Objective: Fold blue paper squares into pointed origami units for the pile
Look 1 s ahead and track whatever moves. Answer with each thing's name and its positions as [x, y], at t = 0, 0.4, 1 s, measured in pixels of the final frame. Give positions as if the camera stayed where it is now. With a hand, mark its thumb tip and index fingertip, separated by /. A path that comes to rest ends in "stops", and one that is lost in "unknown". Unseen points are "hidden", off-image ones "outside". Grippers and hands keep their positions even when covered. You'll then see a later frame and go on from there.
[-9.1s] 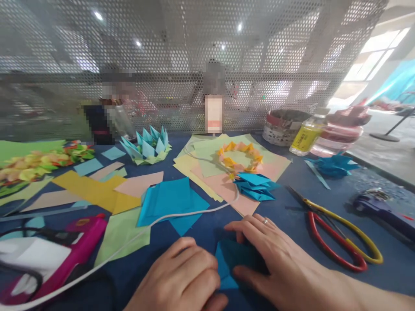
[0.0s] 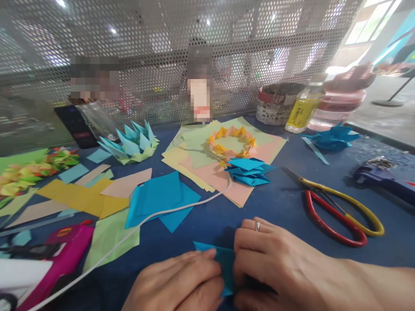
right hand: [239, 294]/[247, 296] [240, 280]/[250, 295] [243, 280]/[249, 287]

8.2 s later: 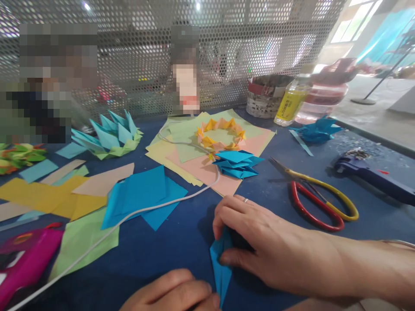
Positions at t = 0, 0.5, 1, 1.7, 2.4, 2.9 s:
blue origami paper: [221, 263] [223, 257] [227, 172] [235, 154] stops
blue origami paper: [137, 194] [137, 194] [137, 194] [137, 194] [146, 178] [182, 178]
right hand: [228, 258]/[220, 243] [230, 262]/[226, 231] [242, 168]/[236, 166] [163, 198]/[161, 184] [138, 162]/[140, 152] [181, 184]/[187, 176]

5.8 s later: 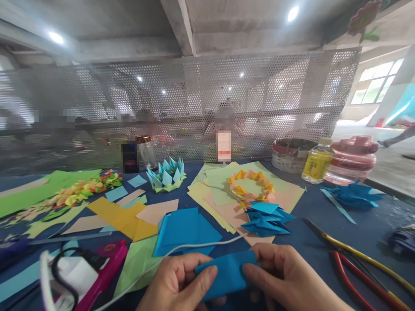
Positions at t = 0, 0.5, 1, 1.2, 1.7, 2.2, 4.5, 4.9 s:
blue origami paper: [226, 272] [226, 273] [226, 275] [225, 280] [223, 292] [226, 299] [234, 280] [235, 274]
right hand: [233, 269]/[242, 284] [235, 267]/[242, 281] [235, 271]/[246, 283] [238, 272]/[248, 287] [240, 285]/[241, 304] outside/[232, 291] [254, 290]/[237, 251] [254, 282]/[240, 250]

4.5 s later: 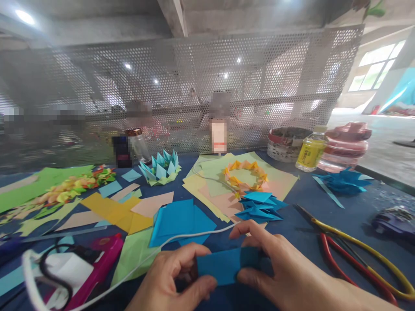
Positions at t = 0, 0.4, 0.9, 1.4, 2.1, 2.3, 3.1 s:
blue origami paper: [227, 264] [228, 259] [229, 261] [234, 248] [230, 258] [229, 258] [225, 275]
left hand: [217, 272]/[216, 261] [213, 268]/[213, 260] [213, 268]/[213, 262] [208, 249]/[206, 246] [206, 251]/[208, 244] [207, 259]/[209, 245] [208, 277]/[214, 250]
right hand: [246, 272]/[231, 238] [246, 266]/[233, 238] [248, 265]/[233, 237] [247, 250]/[235, 228] [244, 257]/[229, 234] [245, 257]/[230, 236] [250, 275]/[220, 252]

